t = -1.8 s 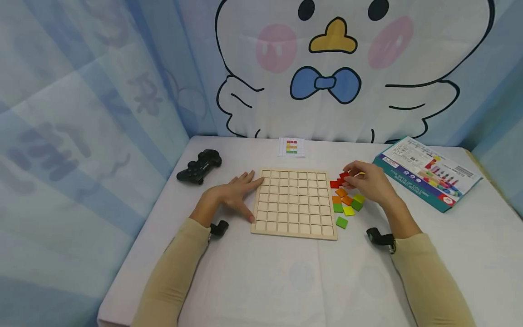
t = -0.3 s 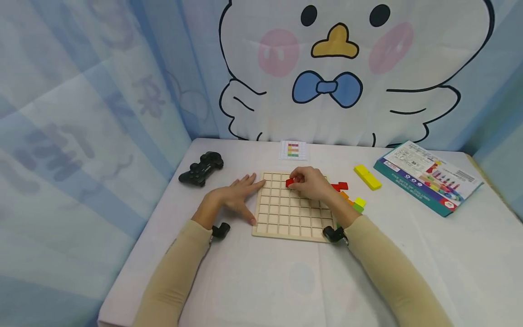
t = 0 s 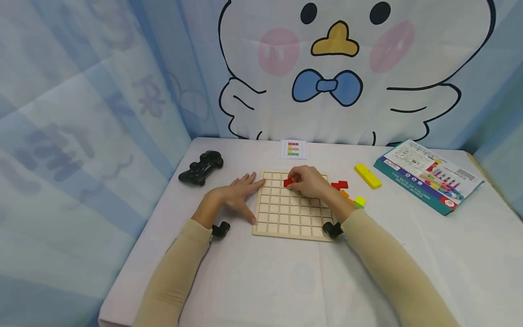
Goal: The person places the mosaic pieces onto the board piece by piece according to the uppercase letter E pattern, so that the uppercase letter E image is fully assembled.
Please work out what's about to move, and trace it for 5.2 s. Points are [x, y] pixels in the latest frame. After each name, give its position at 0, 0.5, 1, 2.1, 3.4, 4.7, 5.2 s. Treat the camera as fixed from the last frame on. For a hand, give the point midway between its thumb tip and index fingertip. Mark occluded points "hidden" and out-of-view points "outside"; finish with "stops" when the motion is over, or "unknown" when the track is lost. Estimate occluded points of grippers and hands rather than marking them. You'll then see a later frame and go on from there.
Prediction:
red square tile: [343, 184] [343, 184] [343, 184] hidden [343, 184] [343, 177] [334, 170]
right hand: [289, 183] [287, 184] [287, 183] [315, 174] [340, 183] [342, 173] [336, 169]

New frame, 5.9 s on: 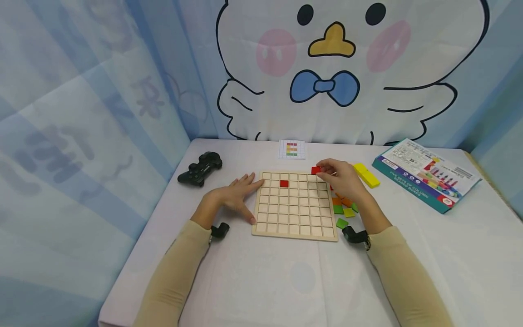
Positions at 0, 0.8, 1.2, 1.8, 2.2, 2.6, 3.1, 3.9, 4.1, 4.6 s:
red square tile: [316, 170] [297, 176] [297, 182] [294, 184] stops
right hand: [318, 170] [298, 177] [298, 181] [296, 183] [296, 184] [296, 183] [300, 177] [329, 171] [330, 171] [332, 179]

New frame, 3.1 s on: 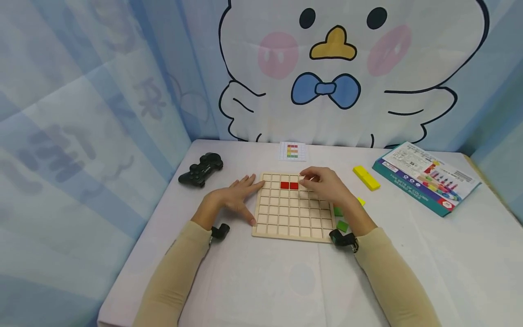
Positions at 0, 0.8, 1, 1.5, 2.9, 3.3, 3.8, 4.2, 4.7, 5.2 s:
red square tile: [335, 188] [335, 188] [335, 188] [335, 188] [335, 188] [334, 184] [330, 177] [320, 176] [311, 177] [304, 179]
right hand: [301, 179] [329, 173] [331, 173] [333, 181] [333, 186] [334, 181] [330, 171] [322, 172] [313, 176] [305, 178]

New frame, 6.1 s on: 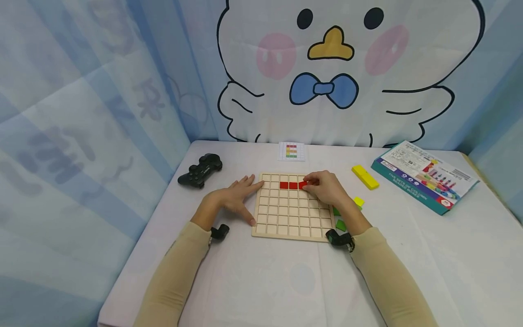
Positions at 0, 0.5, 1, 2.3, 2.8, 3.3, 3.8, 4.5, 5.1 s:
yellow square tile: [359, 202] [359, 202] [359, 202] [359, 202] [359, 202] [358, 200] [357, 200] [357, 199] [344, 178]
right hand: [304, 183] [304, 184] [304, 178] [338, 182] [351, 191] [356, 199] [355, 200] [352, 194] [344, 177]

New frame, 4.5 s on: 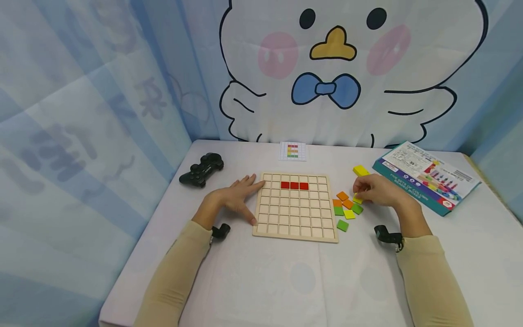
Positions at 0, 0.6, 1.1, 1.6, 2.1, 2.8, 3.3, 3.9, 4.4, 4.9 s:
yellow square tile: [358, 199] [345, 178] [326, 181] [311, 182] [296, 182] [286, 189] [285, 191] stops
right hand: [353, 195] [345, 177] [328, 181] [314, 182] [298, 183] [288, 188] [288, 192] [287, 192] [287, 192] [291, 187]

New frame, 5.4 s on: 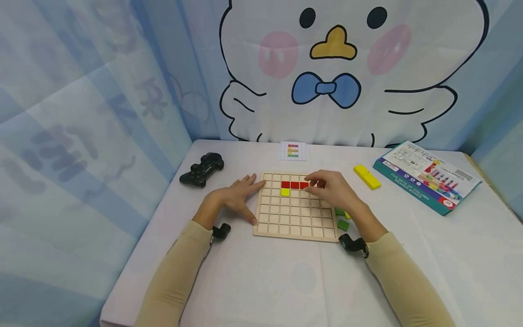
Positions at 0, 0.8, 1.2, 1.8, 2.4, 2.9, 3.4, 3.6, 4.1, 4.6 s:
orange square tile: [343, 195] [343, 195] [343, 195] [343, 195] [342, 194] [343, 193] [342, 189] [340, 188] [328, 180] [315, 180]
right hand: [306, 185] [326, 180] [338, 186] [341, 193] [342, 193] [343, 193] [342, 187] [339, 186] [330, 179] [316, 179]

